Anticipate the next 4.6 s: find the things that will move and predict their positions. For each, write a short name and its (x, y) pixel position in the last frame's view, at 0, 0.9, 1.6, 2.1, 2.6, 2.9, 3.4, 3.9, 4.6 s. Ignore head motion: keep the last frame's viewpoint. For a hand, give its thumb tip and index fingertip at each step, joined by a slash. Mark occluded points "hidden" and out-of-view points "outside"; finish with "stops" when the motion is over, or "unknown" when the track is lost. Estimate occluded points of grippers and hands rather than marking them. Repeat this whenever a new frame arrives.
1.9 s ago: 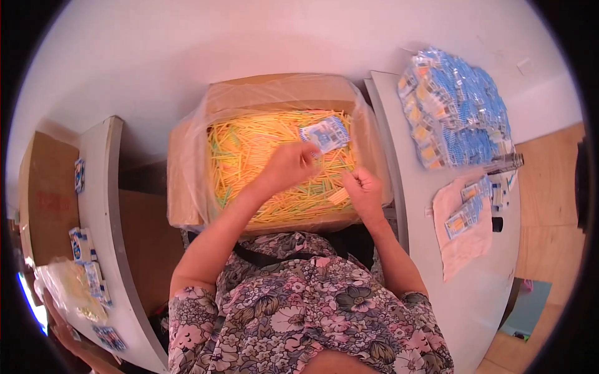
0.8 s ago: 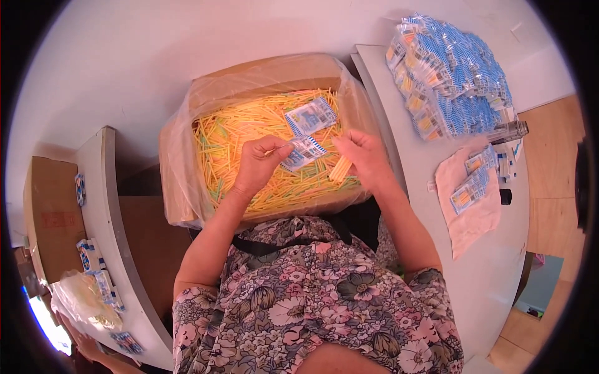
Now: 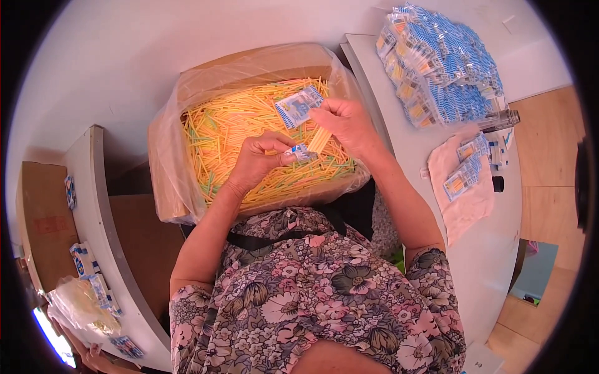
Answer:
blue and white plastic packet: (300, 154) (304, 154) (309, 144) (470, 170) hidden hidden hidden hidden hidden
bunch of yellow sticks: (321, 137) (323, 139) (306, 152) hidden hidden hidden hidden hidden hidden
stack of filled blue packets: (461, 180) (461, 180) (461, 180) (461, 180) (461, 180) (461, 180) (471, 181) (493, 173) (472, 170)
left hand: (291, 159)/(293, 153) (295, 160)/(299, 154) (294, 147)/(300, 145) (290, 126)/(291, 110) (342, 134)/(351, 119) (433, 188)/(451, 166) (437, 189)/(461, 161) (458, 186)/(478, 144) (454, 179)/(463, 162)
right hand: (312, 117)/(314, 121) (311, 118)/(311, 126) (319, 134)/(323, 125) (466, 181)/(471, 173) (474, 174)/(483, 169) (474, 165)/(475, 163) (467, 178)/(472, 164) (474, 176)/(481, 158) (463, 176)/(466, 165)

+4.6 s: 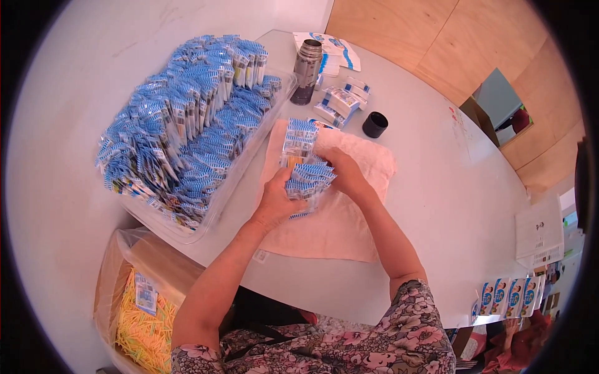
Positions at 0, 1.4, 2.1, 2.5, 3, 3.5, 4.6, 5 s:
stack of filled blue packets: (309, 183) (304, 164) (310, 132) (270, 64) (264, 65) (248, 66) hidden hidden
small stack of filled blue packets: (299, 143) (304, 156) hidden hidden hidden hidden hidden hidden
left hand: (307, 205)/(303, 174) (311, 185)/(287, 146) (271, 218)/(262, 176) (198, 195)/(188, 177) (205, 194)/(190, 173) (202, 198)/(187, 176) (151, 287)/(134, 281) (147, 284)/(136, 279)
right hand: (327, 173)/(318, 160) (301, 194)/(306, 140) (314, 143)/(314, 115) (266, 69)/(288, 63) (258, 78)/(288, 66) (255, 71)/(270, 37) (207, 283)/(186, 282) (199, 304)/(178, 303)

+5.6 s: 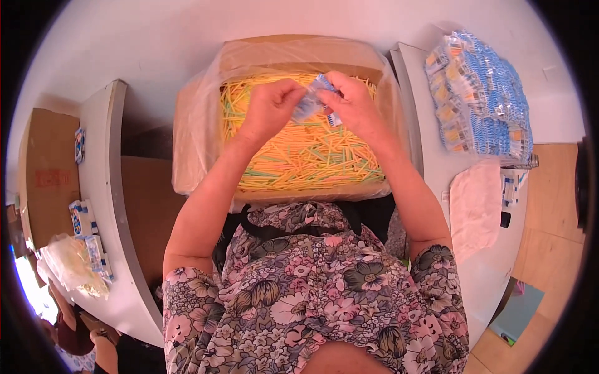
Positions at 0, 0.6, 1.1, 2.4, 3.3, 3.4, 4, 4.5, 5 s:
blue and white plastic packet: (312, 99) (269, 113) (271, 170) (309, 155) (316, 145) (314, 145) (312, 162) (326, 170) (320, 148)
bunch of yellow sticks: hidden hidden hidden (297, 128) (348, 176) (350, 170) (342, 140) (324, 134) (344, 144)
left hand: (301, 92)/(300, 96) (256, 111)/(258, 118) (265, 164)/(258, 165) (300, 150)/(302, 150) (304, 139)/(306, 146) (304, 141)/(305, 147) (308, 157)/(314, 152) (315, 166)/(317, 163) (312, 149)/(318, 145)
right hand: (317, 89)/(320, 94) (297, 134)/(296, 131) (297, 135)/(299, 135) (311, 116)/(296, 113) (344, 161)/(352, 162) (347, 155)/(355, 157) (336, 121)/(346, 130) (310, 133)/(321, 135) (340, 121)/(347, 127)

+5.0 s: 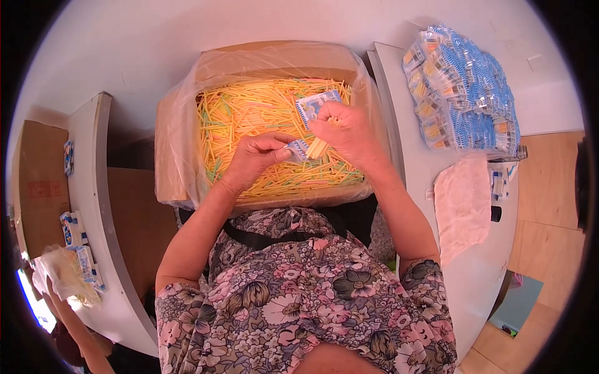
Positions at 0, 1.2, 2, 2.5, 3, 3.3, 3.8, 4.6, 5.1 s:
blue and white plastic packet: (297, 151) (479, 187) (478, 181) stops
blue and white plastic packet: (316, 106) (316, 106) (321, 105) (271, 90) (222, 136) (236, 171) (281, 170) (308, 170) (309, 163)
bunch of yellow sticks: hidden hidden hidden hidden hidden hidden hidden (308, 134) (330, 176)
left hand: (288, 153)/(294, 149) (295, 119)/(293, 110) (313, 92)/(309, 86) (261, 90)/(265, 93) (210, 138)/(216, 141) (225, 166)/(222, 166) (269, 161)/(268, 157) (302, 161)/(303, 159) (295, 160)/(297, 161)
right hand: (313, 124)/(321, 129) (481, 182)/(493, 176) (471, 174)/(484, 166) (290, 99)/(293, 97) (275, 140)/(277, 140) (277, 139)/(280, 139) (277, 143)/(278, 138) (282, 136)/(305, 130) (322, 156)/(329, 157)

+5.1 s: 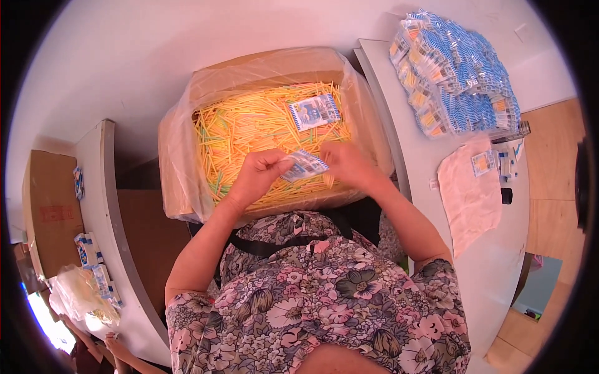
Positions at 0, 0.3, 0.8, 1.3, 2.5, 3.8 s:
blue and white plastic packet: (304, 165) (298, 157) (306, 156) (313, 154) (481, 161) (481, 161)
bunch of yellow sticks: (329, 177) (343, 159) (320, 144) hidden hidden hidden
blue and white plastic packet: (314, 112) (314, 112) (314, 112) (314, 112) (313, 108) (250, 175)
left hand: (291, 165)/(293, 165) (288, 161)/(291, 160) (294, 163)/(299, 158) (299, 160)/(303, 159) (308, 105)/(305, 91) (242, 172)/(234, 175)
right hand: (319, 158)/(327, 158) (329, 142)/(337, 146) (307, 123)/(317, 131) (316, 146)/(324, 135) (481, 171)/(491, 162) (273, 148)/(276, 147)

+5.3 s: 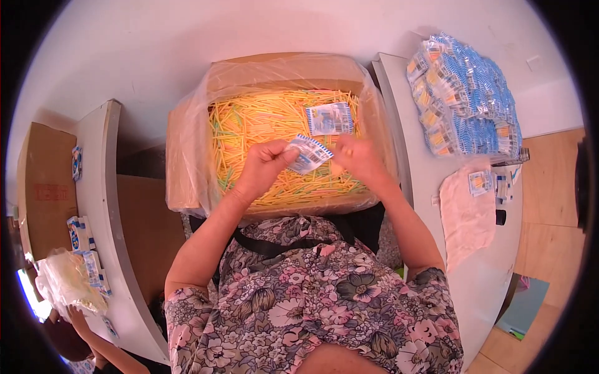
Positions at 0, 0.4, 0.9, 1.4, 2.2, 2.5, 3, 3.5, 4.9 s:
blue and white plastic packet: (308, 154) (310, 151) (309, 150) (320, 156) (389, 170) (456, 185) (480, 186) stops
bunch of yellow sticks: (338, 166) (350, 174) (356, 162) (372, 164) (392, 167) (452, 186) hidden hidden hidden
blue and white plastic packet: (329, 119) (329, 119) (329, 119) (329, 119) (329, 119) (329, 119) (327, 120) (351, 120) (245, 125)
left hand: (298, 153)/(300, 157) (304, 148)/(310, 149) (302, 152)/(306, 148) (314, 157)/(319, 155) (378, 168)/(382, 166) (355, 146)/(359, 142) (325, 117)/(323, 100) (348, 119)/(344, 113) (229, 129)/(235, 128)
right hand: (331, 152)/(337, 153) (342, 159)/(352, 165) (344, 139)/(350, 150) (320, 132)/(334, 135) (394, 178)/(407, 156) (468, 191)/(478, 182) (486, 189)/(500, 186) (396, 147)/(405, 132) (263, 185)/(265, 182)

